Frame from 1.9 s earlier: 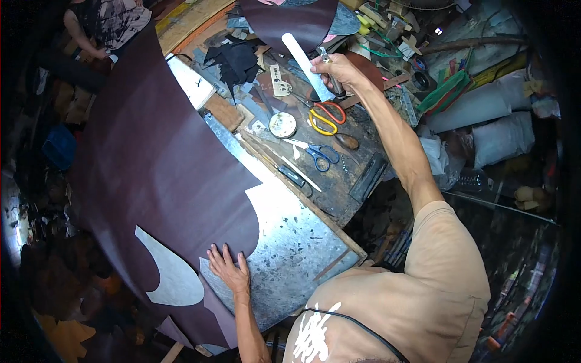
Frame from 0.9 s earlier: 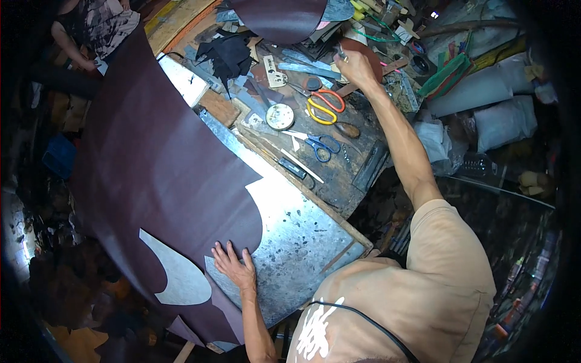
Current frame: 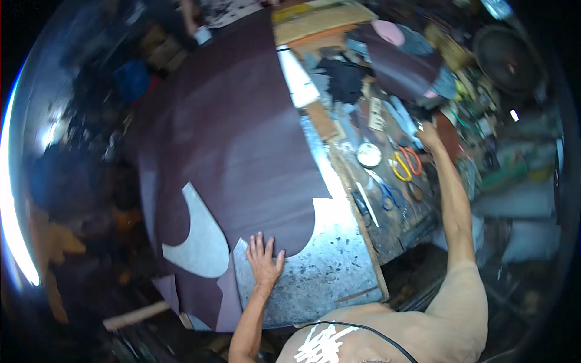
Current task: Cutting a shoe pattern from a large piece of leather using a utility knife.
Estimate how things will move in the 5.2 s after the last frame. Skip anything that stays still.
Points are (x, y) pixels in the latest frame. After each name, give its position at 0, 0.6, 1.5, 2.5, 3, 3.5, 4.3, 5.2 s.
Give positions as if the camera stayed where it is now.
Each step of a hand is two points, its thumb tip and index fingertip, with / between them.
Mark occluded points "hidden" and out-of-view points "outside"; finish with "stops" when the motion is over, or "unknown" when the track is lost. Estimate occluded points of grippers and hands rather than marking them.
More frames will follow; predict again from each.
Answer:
utility knife: (421, 128) (395, 131) (384, 166) (362, 114) (373, 113) (322, 278) (269, 238) (308, 242)
large maroon leather sheet: (227, 150) (227, 150) (227, 150) (227, 150) (227, 150) (227, 150) (227, 150) (213, 172)
grey curved shoe pattern: (203, 242) (203, 242) (203, 242) (203, 242) (203, 242) (203, 242) (203, 242) (197, 254)
short blue-grey strip: (358, 129) (358, 129) hidden hidden (357, 112) hidden hidden (346, 135)
right hand: (415, 134)/(418, 127) (387, 134)/(385, 136) (375, 183)/(379, 173) (354, 120)/(362, 120) (357, 109)/(361, 107) (303, 272)/(305, 266) (265, 244)/(267, 240) (299, 225)/(303, 216)

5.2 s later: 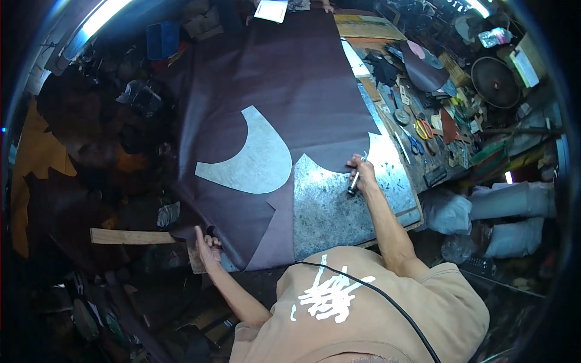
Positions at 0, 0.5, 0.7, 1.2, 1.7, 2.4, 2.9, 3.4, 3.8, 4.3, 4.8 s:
utility knife: (356, 178) (360, 177) (358, 179) (368, 173) (383, 177) (382, 174) (376, 179) (387, 133) (399, 130) (404, 139) (404, 139)
large maroon leather sheet: (268, 113) (271, 109) (266, 111) (270, 107) (276, 111) (283, 103) (292, 95) (287, 94) stops
grey curved shoe pattern: (259, 162) (262, 160) (258, 160) (258, 162) (264, 159) (271, 156) stops
left hand: (191, 230)/(203, 233) (196, 221)/(204, 228) (206, 226)/(203, 237) (204, 235)/(205, 249) (200, 252)/(205, 267) (257, 210)/(253, 219) (347, 202)/(339, 186) (349, 199)/(340, 186) (354, 202)/(346, 187) (356, 201)/(349, 186) unknown
right hand: (354, 158)/(354, 155) (358, 155)/(358, 156) (356, 158)/(356, 159) (356, 151)/(359, 158) (367, 160)/(367, 166) (367, 158)/(367, 167) (362, 155)/(360, 166) (390, 138)/(389, 139) (398, 136)/(398, 134) (386, 60)/(389, 59) (378, 44)/(389, 50)

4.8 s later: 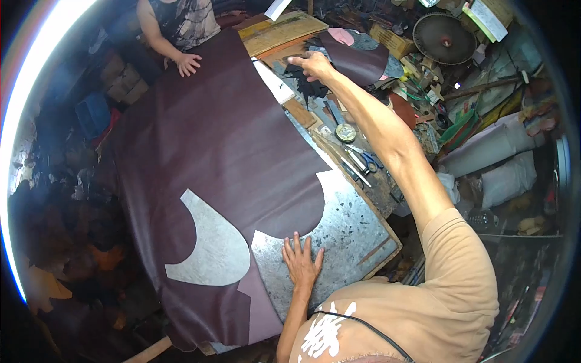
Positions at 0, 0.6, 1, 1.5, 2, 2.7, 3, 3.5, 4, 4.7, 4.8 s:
white paper slip: (278, 8) (284, 20) (337, 35) (494, 45) (485, 48) (496, 40) (490, 32) stops
right hand: (287, 60)/(304, 57) (287, 25)/(298, 27) (350, 37)/(343, 29) (501, 44)/(497, 34) (491, 48)/(484, 38) (510, 55)/(505, 49) (504, 43)/(501, 40) (503, 41)/(500, 37) (493, 25)/(502, 22) (485, 20)/(488, 15) (486, 21)/(489, 18)

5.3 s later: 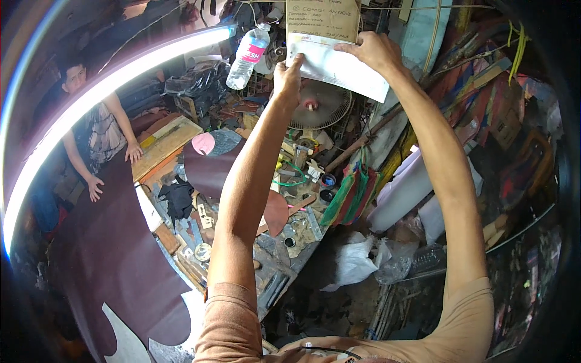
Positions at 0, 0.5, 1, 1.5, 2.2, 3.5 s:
white paper slip: (338, 65) (336, 59) (352, 66) (337, 64) (341, 65) (315, 59)
left hand: (301, 52)/(292, 59) (306, 51)/(297, 56) (311, 55)/(303, 62) (281, 49)/(290, 56) (279, 46)/(280, 57) (191, 242)/(180, 228)
right hand: (333, 51)/(359, 47) (329, 76)/(345, 73) (357, 67)/(347, 67) (331, 59)/(328, 55) (330, 59)/(338, 56) (323, 70)/(314, 71)

